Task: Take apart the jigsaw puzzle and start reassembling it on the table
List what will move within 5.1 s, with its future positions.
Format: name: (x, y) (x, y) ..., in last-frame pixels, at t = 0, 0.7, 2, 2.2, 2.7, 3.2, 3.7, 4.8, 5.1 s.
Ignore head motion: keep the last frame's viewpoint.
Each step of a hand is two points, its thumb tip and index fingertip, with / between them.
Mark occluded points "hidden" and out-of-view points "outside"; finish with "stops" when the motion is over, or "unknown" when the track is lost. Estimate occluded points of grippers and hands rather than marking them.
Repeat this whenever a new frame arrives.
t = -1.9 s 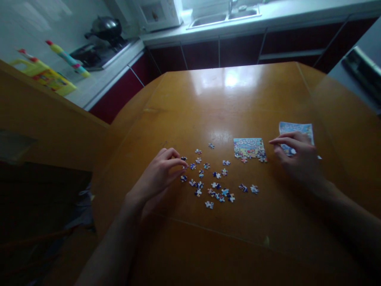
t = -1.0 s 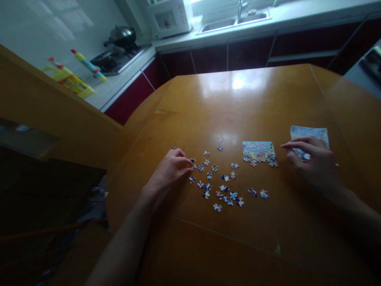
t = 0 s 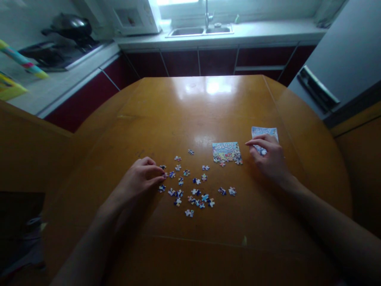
left hand: (166, 177)/(164, 176) (163, 165)/(163, 163) (164, 165)/(164, 166) (164, 165)/(165, 166) (165, 166)/(165, 166) (166, 166)/(166, 166) (165, 166)/(165, 166) (168, 165)/(169, 164) (175, 161)/(176, 158)
right hand: (251, 146)/(246, 147) (249, 149)/(244, 149) (236, 191)/(236, 191) (236, 194)/(237, 191) (236, 193)/(236, 192) (234, 188)/(239, 189) (236, 187)/(234, 188) (239, 182)/(238, 185) (249, 159)/(248, 163)

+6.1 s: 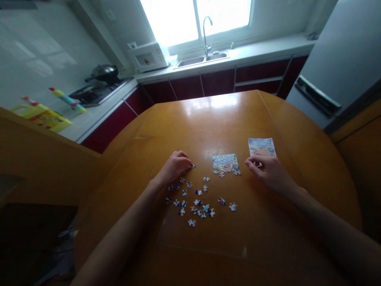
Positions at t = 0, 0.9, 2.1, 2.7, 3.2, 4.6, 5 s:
blue-grey patterned puzzle piece: (194, 166) (228, 173) stops
left hand: (192, 166)/(192, 167) (226, 175)/(228, 174) (231, 181)/(226, 175) (220, 173)/(222, 171) (217, 175)/(225, 177) (218, 174)/(227, 174) (212, 172)/(225, 171)
right hand: (248, 162)/(248, 168) (235, 174)/(234, 175) (233, 180)/(230, 176) (232, 174)/(229, 176) (230, 175)/(227, 179) (241, 168)/(231, 172) (248, 163)/(238, 165)

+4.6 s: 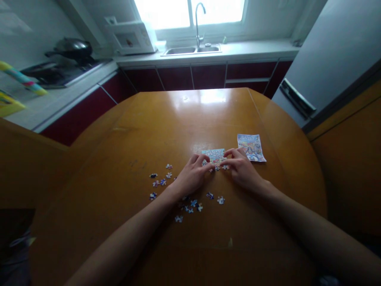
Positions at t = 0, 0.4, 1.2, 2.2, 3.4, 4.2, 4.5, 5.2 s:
left hand: (207, 170)/(216, 169) (200, 168)/(213, 166) (171, 147)/(179, 142) (163, 174)/(165, 173) (167, 186)/(170, 184) (153, 180)/(155, 180) (160, 184)/(160, 184) (164, 187)/(164, 186)
right hand: (229, 164)/(220, 167) (236, 158)/(227, 160) (239, 154)/(233, 157) (232, 160)/(227, 161) (209, 194)/(207, 197) (211, 187)/(208, 185) (214, 183)/(212, 180) (237, 158)/(236, 157)

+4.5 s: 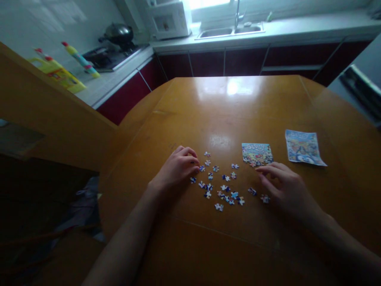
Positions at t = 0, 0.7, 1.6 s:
left hand: (200, 168)/(199, 167) (203, 171)/(203, 171) (206, 169)/(209, 169)
right hand: (261, 176)/(256, 173) (295, 153)/(291, 153) (246, 178)/(241, 179)

